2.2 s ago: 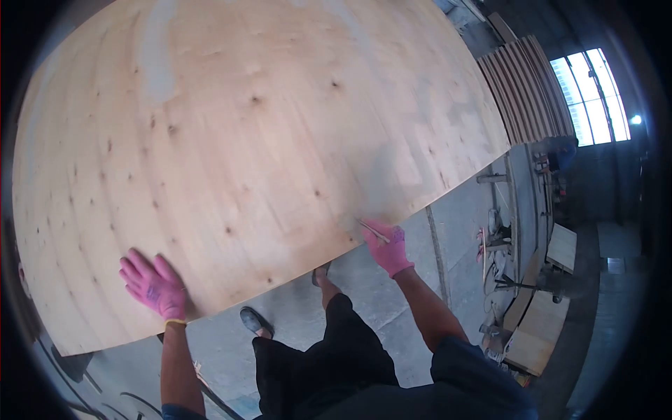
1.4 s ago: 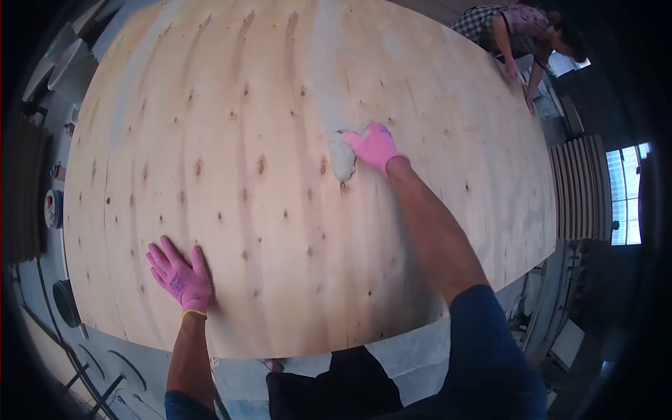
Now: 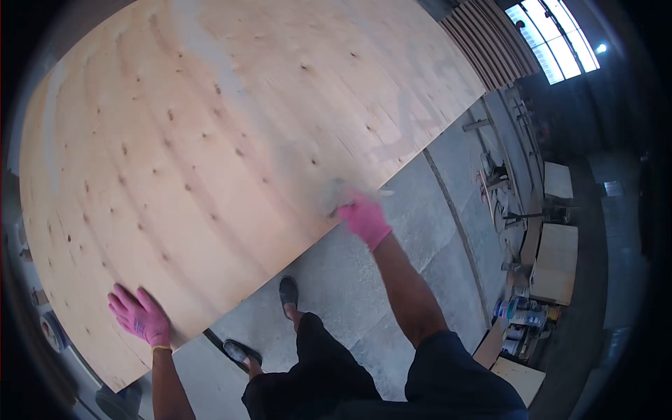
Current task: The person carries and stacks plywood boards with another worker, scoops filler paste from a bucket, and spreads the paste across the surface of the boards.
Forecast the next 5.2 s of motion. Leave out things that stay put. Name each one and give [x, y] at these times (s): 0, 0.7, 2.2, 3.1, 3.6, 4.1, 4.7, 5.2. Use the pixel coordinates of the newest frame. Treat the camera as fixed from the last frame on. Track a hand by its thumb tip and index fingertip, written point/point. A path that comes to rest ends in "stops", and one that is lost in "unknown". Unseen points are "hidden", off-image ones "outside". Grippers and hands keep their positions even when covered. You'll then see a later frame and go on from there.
metal putty scraper: [341, 199] [352, 201] [101, 318] [111, 374] [51, 317] hidden hidden hidden
left hand: [138, 291]/[114, 287] [138, 289]/[114, 286] [80, 357]/[65, 344] [89, 399]/[88, 394] unknown
right hand: [339, 205]/[337, 196] [349, 211]/[347, 203] [109, 325]/[102, 308] [114, 379]/[108, 367] [52, 328]/[51, 319] unknown

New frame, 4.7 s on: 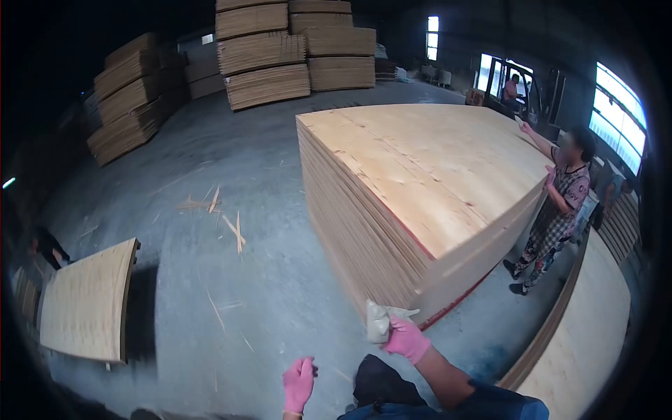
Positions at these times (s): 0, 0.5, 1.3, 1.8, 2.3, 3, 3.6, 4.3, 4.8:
metal putty scraper: [384, 318] [345, 193] [316, 112] [324, 116] [370, 124] [348, 112] [335, 106] [380, 109] [385, 100]

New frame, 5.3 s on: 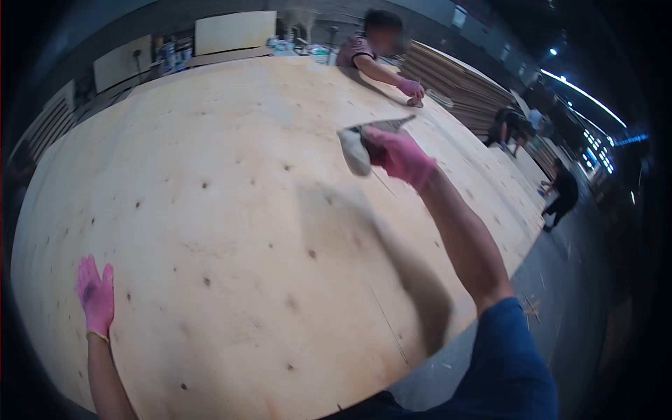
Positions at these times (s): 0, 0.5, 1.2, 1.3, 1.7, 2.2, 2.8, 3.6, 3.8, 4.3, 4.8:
metal putty scraper: [365, 139] [292, 135] [369, 252] [381, 302] [314, 398] [299, 144] [134, 196] [313, 336] [271, 334] [109, 347] [59, 302]
left hand: [108, 272]/[88, 259] [106, 271]/[88, 257] [62, 324]/[52, 313] [62, 321]/[53, 311] [72, 329]/[59, 309] [45, 285]/[39, 271] [46, 286]/[39, 272] [37, 309]/[31, 295] [36, 308]/[31, 295] [38, 310]/[32, 296] [34, 297]/[27, 280]
right hand: [366, 129]/[356, 130] [293, 135]/[299, 129] [367, 253]/[368, 243] [385, 307]/[378, 294] [318, 400]/[313, 384] [300, 136]/[299, 139] [129, 198]/[140, 190] [316, 338]/[324, 327] [268, 340]/[285, 338] [106, 353]/[115, 348] [56, 302]/[62, 294]

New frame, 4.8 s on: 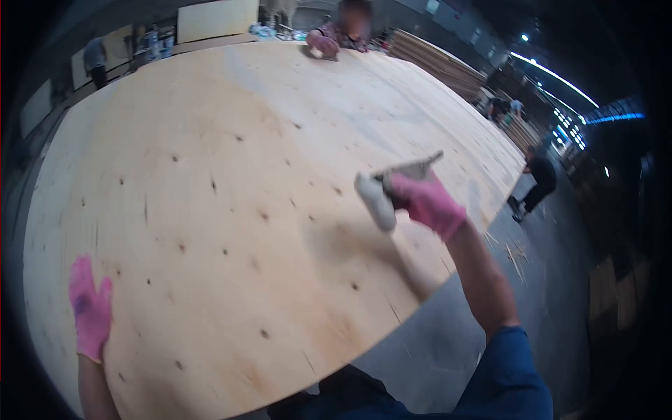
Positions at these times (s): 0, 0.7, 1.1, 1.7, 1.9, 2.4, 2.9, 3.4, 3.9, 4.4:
metal putty scraper: [388, 184] [263, 103] [343, 227] [399, 318] [325, 360] [215, 329] [122, 383] [60, 178] [65, 180] [76, 327]
left hand: [105, 288]/[87, 259] [89, 282]/[73, 258] [77, 293]/[64, 272] [56, 334]/[41, 322] [59, 340]/[46, 321] unknown
right hand: [389, 183]/[375, 180] [265, 101]/[266, 99] [355, 232]/[345, 224] [407, 322]/[396, 311] [324, 365]/[320, 348] [204, 324]/[220, 319] [116, 390]/[131, 379] [56, 171]/[61, 170] [63, 180]/[70, 168] [73, 324]/[73, 314]

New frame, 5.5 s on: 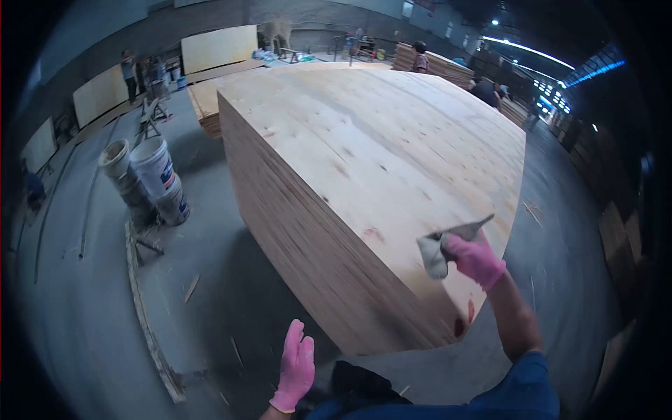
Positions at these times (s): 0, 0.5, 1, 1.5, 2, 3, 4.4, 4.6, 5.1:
metal putty scraper: [445, 243] [364, 98] [323, 106] [266, 64] [278, 69] [140, 129] hidden hidden hidden
large plywood sheet: [394, 136] [394, 136] [394, 136] [394, 136] [394, 136] [394, 136] [287, 74] [293, 73] [259, 48]
left hand: [308, 341]/[297, 323] [173, 256]/[173, 258] [152, 211]/[154, 217] [196, 111]/[199, 113] [216, 117]/[217, 123] [209, 83]/[206, 99] [205, 74]/[205, 74] [210, 97]/[211, 98] [217, 108]/[218, 116]
right hand: [445, 239]/[434, 236] [369, 91]/[366, 94] [319, 105]/[325, 108] [267, 61]/[269, 62] [275, 68]/[282, 70] [139, 126]/[139, 128] [241, 104]/[246, 109] [242, 95]/[247, 99] [222, 43]/[229, 42]

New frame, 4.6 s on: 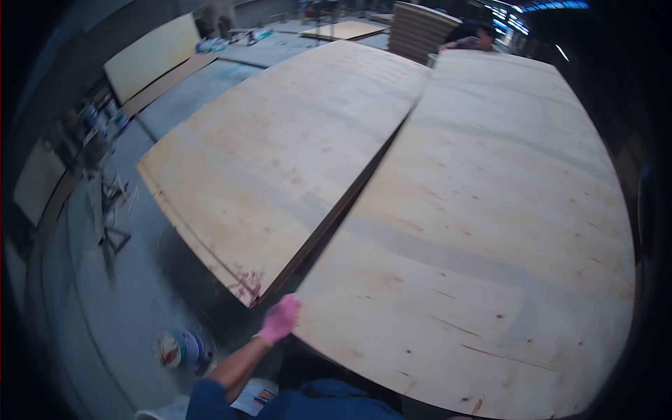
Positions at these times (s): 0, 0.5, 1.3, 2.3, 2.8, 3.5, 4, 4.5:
large plywood sheet: [488, 199] [449, 154] [253, 169] [258, 178] [242, 180] [307, 190] stops
left hand: [293, 308]/[294, 304] [309, 303]/[315, 310] [239, 300]/[242, 302] [196, 228]/[194, 237] [179, 232]/[176, 240] [200, 286]/[215, 269] [226, 378]/[236, 371] [233, 419]/[246, 415]
right hand: [450, 334]/[452, 326] [389, 240]/[413, 202] [334, 279]/[333, 282] [233, 283]/[261, 294] [221, 277]/[235, 288] [200, 363]/[209, 379] outside outside

